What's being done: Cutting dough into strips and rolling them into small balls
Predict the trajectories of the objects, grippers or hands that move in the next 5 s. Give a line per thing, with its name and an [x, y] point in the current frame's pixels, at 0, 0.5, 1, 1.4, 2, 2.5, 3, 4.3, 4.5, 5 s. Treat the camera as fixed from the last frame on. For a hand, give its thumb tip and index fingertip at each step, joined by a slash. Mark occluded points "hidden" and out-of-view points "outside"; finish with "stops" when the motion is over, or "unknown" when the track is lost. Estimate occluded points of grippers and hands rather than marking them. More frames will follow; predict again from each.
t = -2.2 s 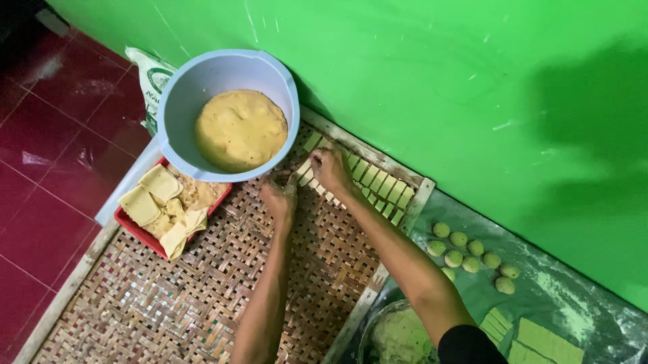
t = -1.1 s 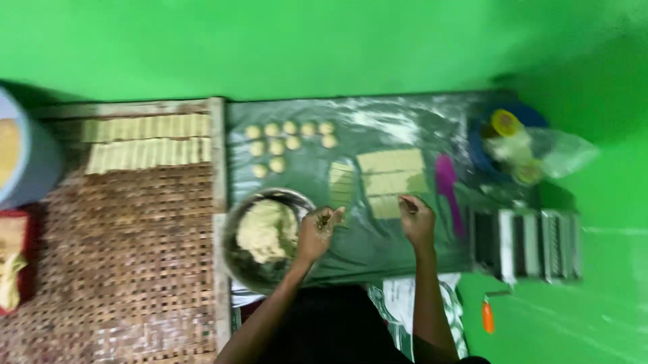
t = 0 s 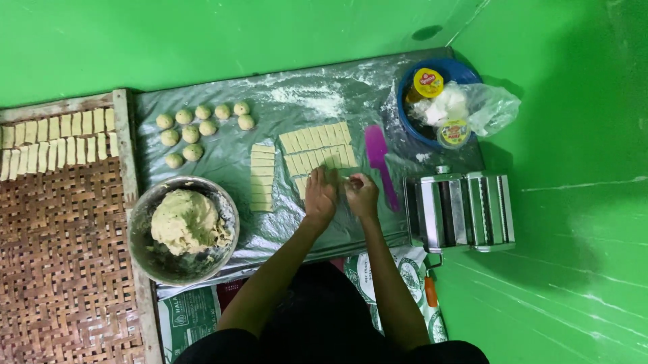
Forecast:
pale dough strip: [355, 182] [362, 196] [310, 196] [153, 218] outside [5, 169] outside stops
pale dough strip: hidden hidden [287, 199] [168, 235] outside hidden hidden [115, 171] stops
left hand: [333, 189]/[334, 175] [340, 176]/[340, 176] [275, 198]/[269, 183] [141, 229]/[160, 225] outside outside/[4, 192] outside [93, 182]/[97, 184] stops
right hand: [345, 184]/[349, 180] [360, 197]/[365, 194] [309, 195]/[312, 180] [140, 213]/[146, 202] outside outside outside [97, 166]/[96, 164] [96, 163]/[92, 161] [96, 160]/[91, 157]

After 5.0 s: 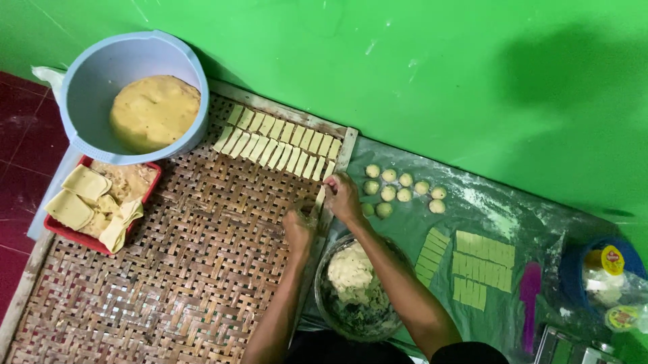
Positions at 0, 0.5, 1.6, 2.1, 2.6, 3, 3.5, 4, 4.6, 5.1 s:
pale dough strip: [482, 297] [482, 297] [496, 299] [517, 345] [497, 333] [401, 295] [311, 215] [311, 202] [310, 204] [312, 207]
pale dough strip: [476, 294] [476, 294] hidden hidden [467, 317] [391, 320] [305, 245] hidden hidden [300, 225]
left hand: [318, 205]/[315, 207] [323, 241]/[318, 236] [480, 305]/[487, 289] [497, 302]/[493, 298] [461, 303]/[458, 295] [390, 310]/[389, 308] [307, 234]/[307, 230] [309, 218]/[309, 218] [299, 231]/[301, 234] [303, 220]/[300, 206]
right hand: [325, 187]/[325, 184] [449, 261]/[448, 254] [490, 300]/[491, 296] [513, 344]/[511, 341] [499, 332]/[498, 320] [407, 289]/[404, 281] [317, 207]/[316, 201] [315, 194]/[314, 191] [315, 195]/[316, 191] [320, 189]/[321, 185]

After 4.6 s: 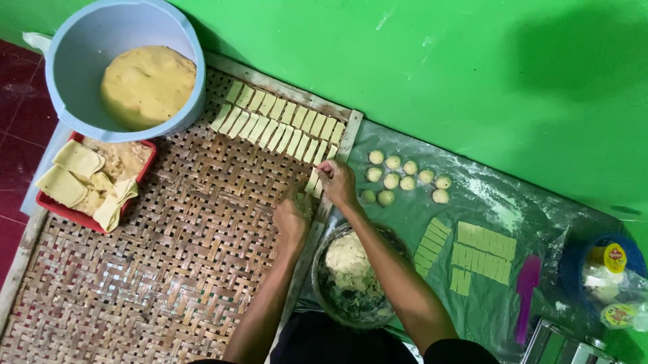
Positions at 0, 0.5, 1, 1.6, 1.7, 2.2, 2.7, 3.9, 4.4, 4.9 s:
pale dough strip: hidden [301, 201] [309, 192] [303, 180] stops
left hand: [300, 208]/[302, 211] [304, 197]/[301, 183] [302, 187]/[295, 185] [298, 195]/[296, 194] [297, 193]/[296, 192] [298, 196]/[293, 199] [300, 195]/[297, 195] [295, 196]/[295, 197] [426, 276]/[426, 280] [459, 291]/[452, 296]
right hand: [317, 173]/[319, 169] [323, 166]/[324, 163] [313, 194]/[314, 189] [311, 172]/[310, 169] [309, 172]/[308, 169] [309, 171]/[311, 168] [309, 171]/[312, 169] [420, 240]/[418, 234] [461, 276]/[464, 271] [460, 276]/[463, 273]

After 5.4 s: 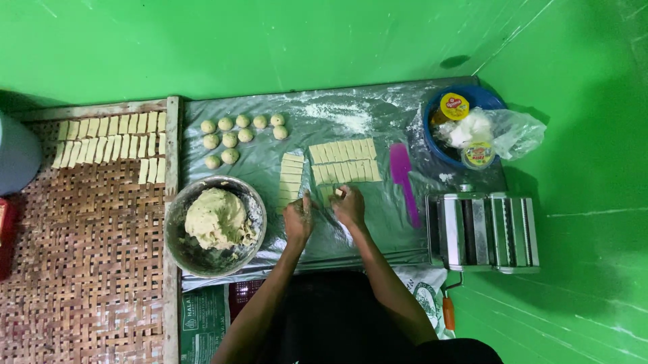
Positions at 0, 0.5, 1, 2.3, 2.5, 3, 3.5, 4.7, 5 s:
pale dough strip: [339, 192] [338, 191] [333, 192] [156, 209] [140, 193] [130, 166] [124, 166] [139, 169] [139, 169]
pale dough strip: [329, 194] [329, 194] [329, 194] [158, 219] [131, 207] [124, 179] [115, 177] [109, 175] [123, 174]
left hand: [304, 194]/[316, 208] [308, 201]/[309, 211] [306, 199]/[308, 209] [167, 221]/[162, 214] [140, 205]/[137, 204] [131, 182]/[133, 185] [120, 178]/[124, 179] [106, 174]/[118, 174] [114, 179]/[122, 175]
right hand: [332, 198]/[337, 198] [332, 198]/[335, 194] [334, 198]/[334, 192] [160, 201]/[169, 199] [148, 185]/[158, 184] [141, 159]/[140, 157] [138, 157]/[137, 154] [128, 158]/[124, 153] [126, 169]/[125, 168]

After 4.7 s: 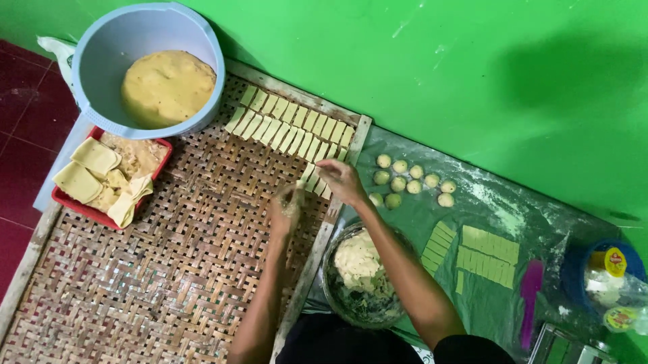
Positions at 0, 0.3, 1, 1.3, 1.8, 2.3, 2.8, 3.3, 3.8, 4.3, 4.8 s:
pale dough strip: [300, 185] [308, 187] [303, 171] [302, 172] [305, 172] [297, 177] stops
pale dough strip: [460, 282] [460, 282] [460, 282] [460, 282] [460, 282] [460, 282] [460, 282] [460, 282] [467, 287] [475, 292] [484, 298]
left hand: [303, 187]/[308, 188] [309, 194]/[309, 189] [297, 183]/[296, 180] [298, 182]/[294, 180] [299, 183]/[294, 180] [297, 182]/[294, 178] [361, 237]/[369, 235] [450, 293]/[453, 288] [470, 304]/[469, 284] [462, 280]/[456, 274] [489, 298]/[487, 293]
right hand: [319, 174]/[315, 165] [312, 183]/[309, 180] [309, 162]/[308, 160] [309, 163]/[309, 161] [314, 162]/[312, 161] [387, 227]/[385, 217] [438, 269]/[436, 263] [470, 296]/[472, 291] [498, 295]/[498, 289] [515, 277]/[516, 271] [517, 280]/[518, 279]

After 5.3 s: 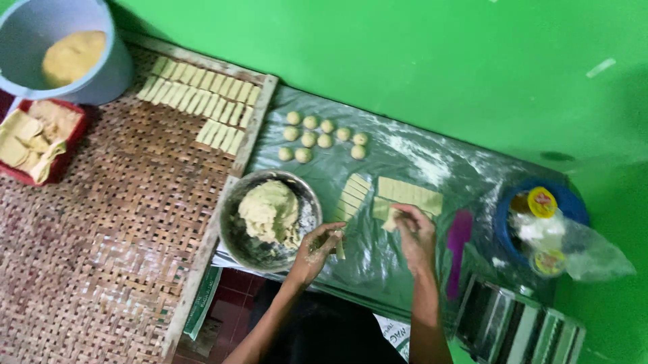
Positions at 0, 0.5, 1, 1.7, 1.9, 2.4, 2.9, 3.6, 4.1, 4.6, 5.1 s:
pale dough strip: [339, 246] [221, 203] hidden hidden hidden [171, 123] [180, 119] stops
pale dough strip: [391, 218] [228, 176] [193, 121] [193, 122] [192, 122] [184, 121] stops
left hand: [341, 235]/[345, 225] [218, 190]/[223, 189] [179, 130]/[184, 135] [186, 132]/[188, 135] [188, 133]/[189, 136] [167, 121]/[163, 114] [172, 125]/[170, 124] [176, 126]/[175, 127] [178, 132]/[175, 132] [172, 137]/[168, 133] [256, 169]/[256, 169]
right hand: [394, 219]/[395, 208] [231, 164]/[233, 160] [205, 114]/[203, 112] [202, 115]/[202, 113] [200, 115]/[198, 113] [182, 115]/[188, 116] [195, 120]/[190, 111] [190, 111]/[186, 106] [194, 104]/[198, 98] [300, 170]/[304, 168] [369, 214]/[373, 206]

